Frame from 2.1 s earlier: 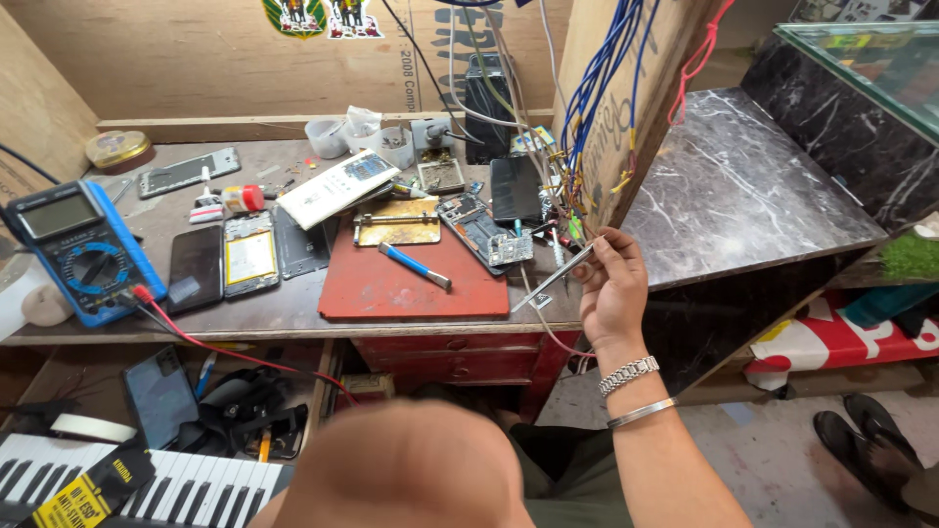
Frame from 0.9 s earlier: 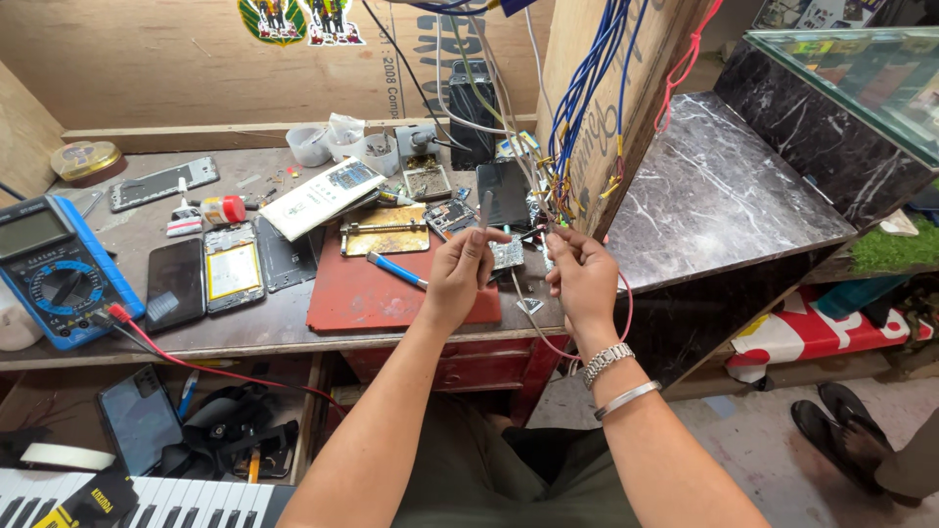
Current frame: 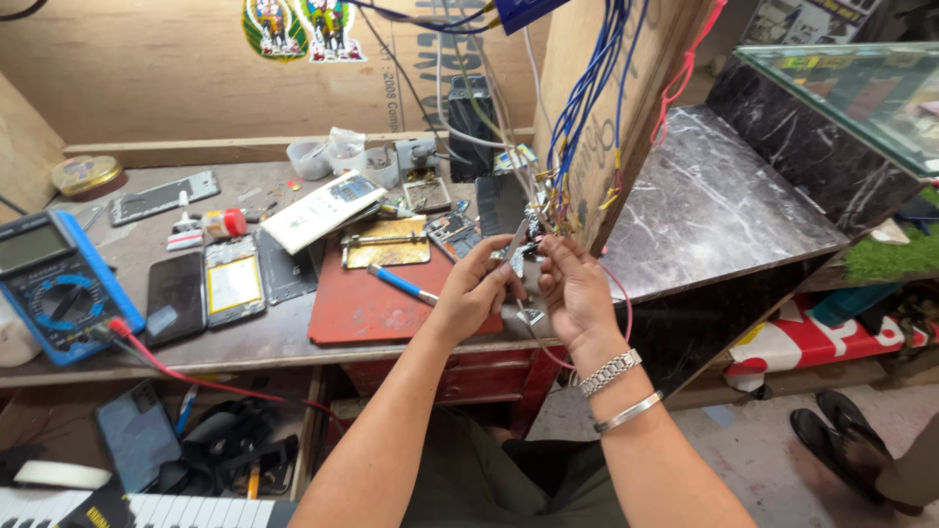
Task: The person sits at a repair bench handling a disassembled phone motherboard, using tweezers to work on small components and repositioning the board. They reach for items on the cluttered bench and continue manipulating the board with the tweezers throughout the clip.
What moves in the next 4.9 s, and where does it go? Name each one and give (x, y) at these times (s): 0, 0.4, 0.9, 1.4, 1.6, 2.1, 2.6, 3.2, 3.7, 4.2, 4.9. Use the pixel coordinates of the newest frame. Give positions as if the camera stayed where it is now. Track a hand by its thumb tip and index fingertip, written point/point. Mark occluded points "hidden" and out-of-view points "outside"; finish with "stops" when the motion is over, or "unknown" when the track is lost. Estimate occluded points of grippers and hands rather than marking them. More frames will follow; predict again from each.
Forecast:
right hand: (555, 242)/(557, 240) (546, 247)/(540, 243) (549, 244)/(541, 247) (547, 249)/(541, 247) (547, 250)/(541, 246) (547, 252)/(540, 249) (558, 364)/(561, 361) (497, 467)/(500, 416) (484, 474)/(487, 414) outside/(467, 510) outside

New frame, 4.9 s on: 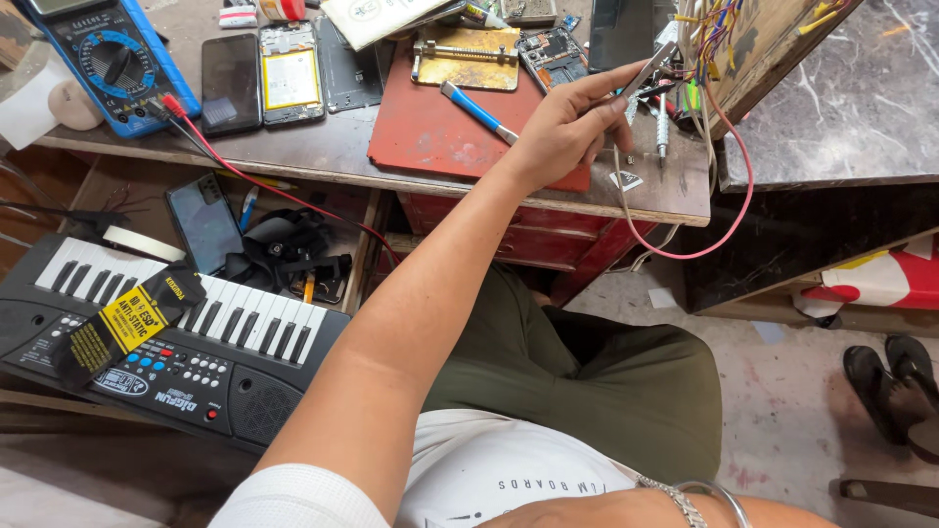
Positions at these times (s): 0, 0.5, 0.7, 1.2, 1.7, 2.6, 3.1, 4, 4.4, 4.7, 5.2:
metal tweezers: (641, 78) (639, 73) (626, 83) (628, 80) (631, 77) (621, 79) (598, 100) (667, 116) (668, 144) (687, 163) (672, 149)
small phone motherboard: hidden hidden hidden hidden hidden hidden (641, 98) (594, 130) (618, 147) (629, 158) (618, 145)
left hand: (621, 104)/(649, 63) (621, 98)/(641, 56) (620, 97)/(637, 60) (614, 96)/(616, 132) (618, 95)/(637, 57) (608, 98)/(638, 60) (599, 95)/(633, 59) (608, 143)/(611, 50) (622, 171)/(633, 71) (618, 184)/(642, 83) (597, 170)/(635, 77)
right hand: outside outside (533, 510)/outside outside unknown

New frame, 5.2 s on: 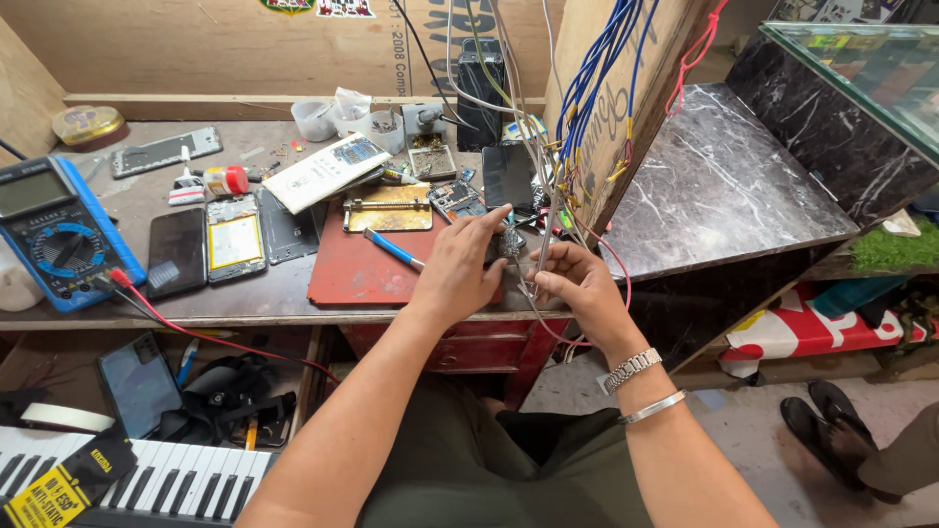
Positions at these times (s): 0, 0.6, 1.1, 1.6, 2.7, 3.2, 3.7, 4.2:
metal tweezers: (546, 242) (547, 198) (539, 216) (547, 199) (537, 199) (535, 199) (526, 196) (534, 207)
small phone motherboard: (508, 243) (479, 216) (473, 214) (481, 215) (480, 216) (477, 217) (475, 211) (492, 213)
left hand: (499, 262)/(506, 201) (480, 232)/(476, 186) (476, 230)/(475, 195) (478, 235)/(482, 196) (476, 235)/(480, 197) (472, 236)/(475, 196) (474, 231)/(473, 187) (490, 236)/(486, 193)
right hand: (540, 274)/(535, 258) (530, 240)/(523, 223) (526, 234)/(521, 227) (521, 217)/(522, 206) (509, 210)/(516, 202) (505, 211)/(514, 203) (503, 206)/(512, 199) (518, 213)/(525, 209)

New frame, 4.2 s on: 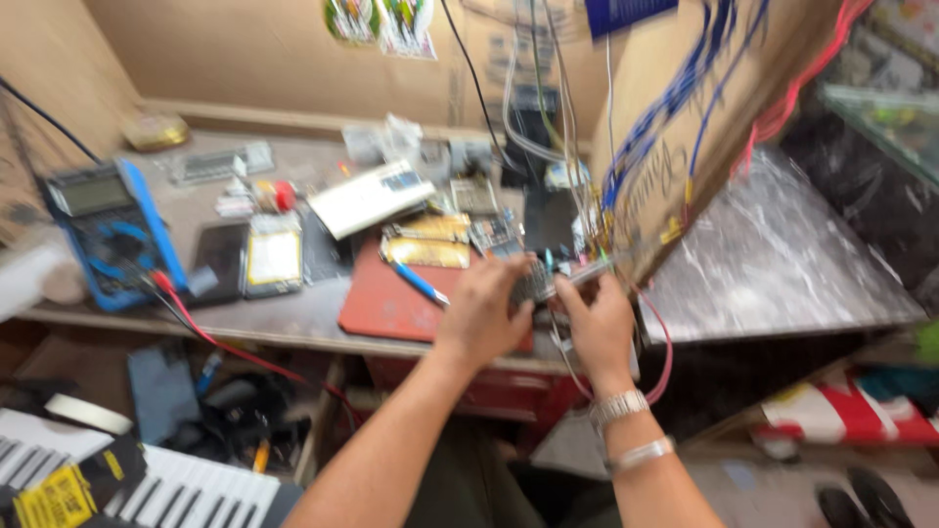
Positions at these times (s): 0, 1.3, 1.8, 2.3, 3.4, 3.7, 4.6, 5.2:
metal tweezers: (580, 276) (607, 266) (596, 279) (599, 271) (606, 267) (600, 278) (573, 272) (577, 268)
small phone motherboard: (533, 282) (541, 289) (536, 298) (528, 297) (533, 294) (534, 299) (499, 263) (520, 237)
left hand: (528, 306)/(530, 259) (540, 314)/(545, 261) (534, 323)/(534, 271) (530, 319)/(528, 263) (525, 320)/(535, 261) (532, 323)/(528, 263) (510, 287)/(477, 219) (534, 261)/(517, 202)
right hand: (561, 281)/(569, 276) (573, 282)/(582, 269) (568, 291)/(580, 279) (564, 287)/(576, 273) (570, 284)/(580, 269) (582, 284)/(585, 271) (559, 279)/(557, 269) (555, 278)/(553, 270)

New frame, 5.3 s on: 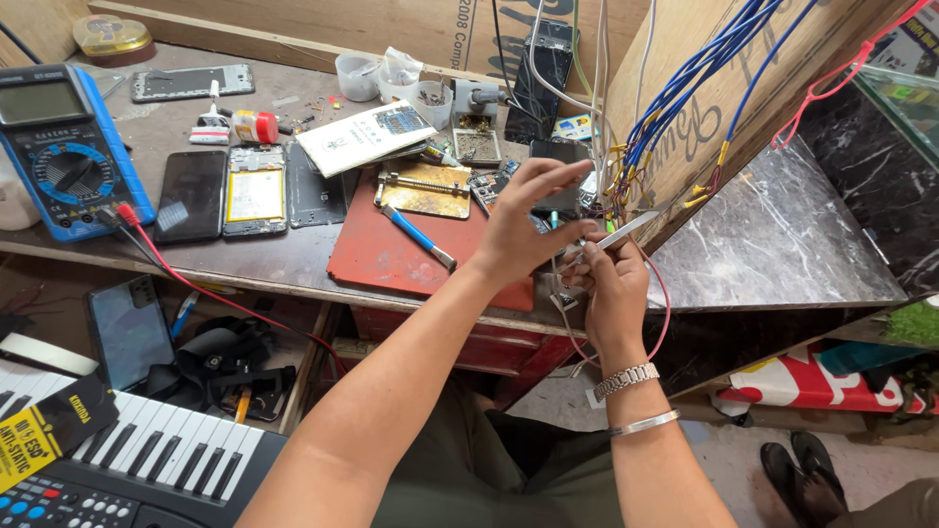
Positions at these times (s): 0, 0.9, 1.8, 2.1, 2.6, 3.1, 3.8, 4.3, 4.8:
metal tweezers: (613, 236) hidden (630, 248) (639, 257) (656, 267) (665, 287) (675, 288) (689, 298) (703, 302)
small phone motherboard: (581, 201) (619, 227) (566, 238) (565, 243) (586, 265) stops
left hand: (592, 229)/(588, 161) (630, 237)/(642, 171) (579, 264)/(572, 209) (584, 278)/(564, 208) (535, 256)/(517, 226) (533, 302)/(529, 289) (482, 307)/(479, 298) (478, 317)/(472, 305) (421, 293)/(413, 285)
right hand: (591, 245)/(587, 235) (592, 236)/(588, 235) (608, 251)/(607, 246) (603, 262)/(612, 257) (621, 271)/(628, 267) (633, 284)/(641, 282) (639, 289)/(648, 288) (648, 298)/(660, 296) (665, 303)/(676, 301)

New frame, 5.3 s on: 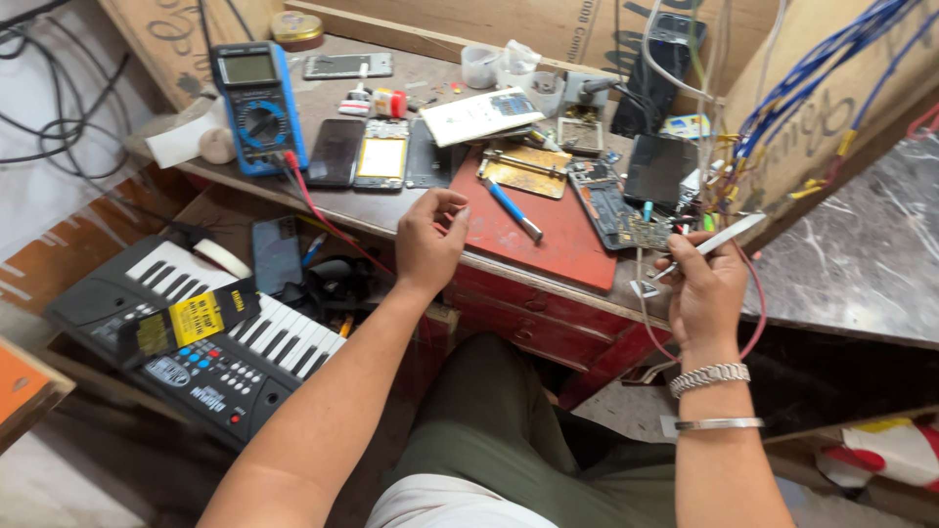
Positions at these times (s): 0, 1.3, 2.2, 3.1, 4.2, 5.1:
metal tweezers: (714, 242) (709, 251) (714, 245) (668, 183) (687, 198) (682, 194)
disassembled phone chassis: (605, 205) (590, 192) (591, 198) (564, 172) stops
green-backed smartphone with black screen: (660, 170) (660, 170) (660, 170) (630, 141) (635, 120) (650, 133)
left hand: (465, 211)/(461, 203) (613, 262)/(605, 223) (571, 237)/(576, 215) (635, 163)/(634, 116) (633, 126)/(641, 97) (647, 140)/(650, 103)
right hand: (678, 239)/(688, 238) (678, 247)/(689, 247) (685, 243)/(695, 243) (635, 187)/(644, 187) (654, 200)/(662, 200) (650, 198)/(658, 197)

